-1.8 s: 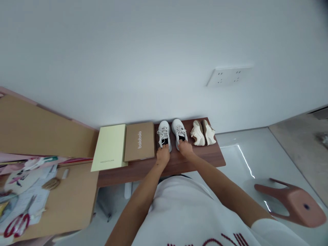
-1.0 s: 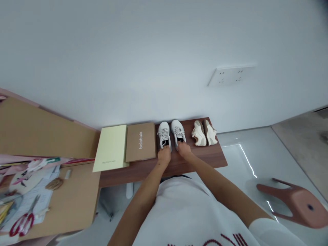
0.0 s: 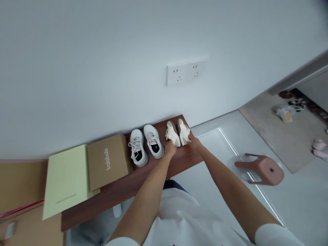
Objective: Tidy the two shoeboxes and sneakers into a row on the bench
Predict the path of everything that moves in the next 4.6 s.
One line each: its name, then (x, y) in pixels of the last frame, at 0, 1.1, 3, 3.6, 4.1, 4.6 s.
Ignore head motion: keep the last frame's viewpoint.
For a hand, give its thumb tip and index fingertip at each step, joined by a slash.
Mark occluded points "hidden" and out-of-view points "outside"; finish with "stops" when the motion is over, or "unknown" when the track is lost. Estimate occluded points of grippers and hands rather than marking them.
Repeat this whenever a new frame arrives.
left hand: (175, 147)/(172, 143) (176, 143)/(176, 136) (180, 145)/(176, 143) (176, 143)/(178, 141) (177, 144)/(177, 142) (157, 159)/(155, 153)

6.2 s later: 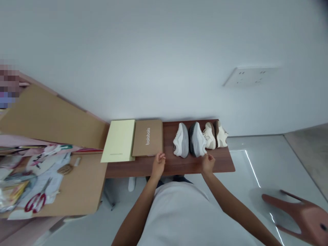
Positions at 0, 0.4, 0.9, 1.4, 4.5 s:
brown balabala shoebox: (148, 137) (147, 137) (149, 137) (149, 136) (157, 143)
left hand: (162, 158)/(161, 152) (135, 153)/(135, 148) (144, 156)/(138, 146) (154, 163)/(150, 150) (111, 159)/(111, 156)
right hand: (205, 153)/(206, 155) (160, 148)/(162, 145) (162, 150)/(162, 147) unknown

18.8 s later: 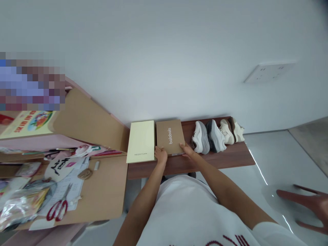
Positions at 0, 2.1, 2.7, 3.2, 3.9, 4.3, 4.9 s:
white sneaker: (200, 137) (200, 136) (194, 131) (190, 130) (190, 131) stops
white sneaker: (216, 136) (216, 134) (210, 130) (205, 129) stops
left hand: (161, 149)/(156, 147) (200, 151)/(197, 147) (198, 147)/(198, 144) (196, 145)/(196, 143) (196, 145)/(196, 145) (220, 145)/(220, 137) (222, 143)/(221, 140)
right hand: (180, 143)/(181, 141) (220, 145)/(220, 147) (210, 142)/(210, 141) (206, 142)/(206, 142) (206, 144)/(205, 143) (231, 136)/(230, 132) (238, 141)/(237, 137)

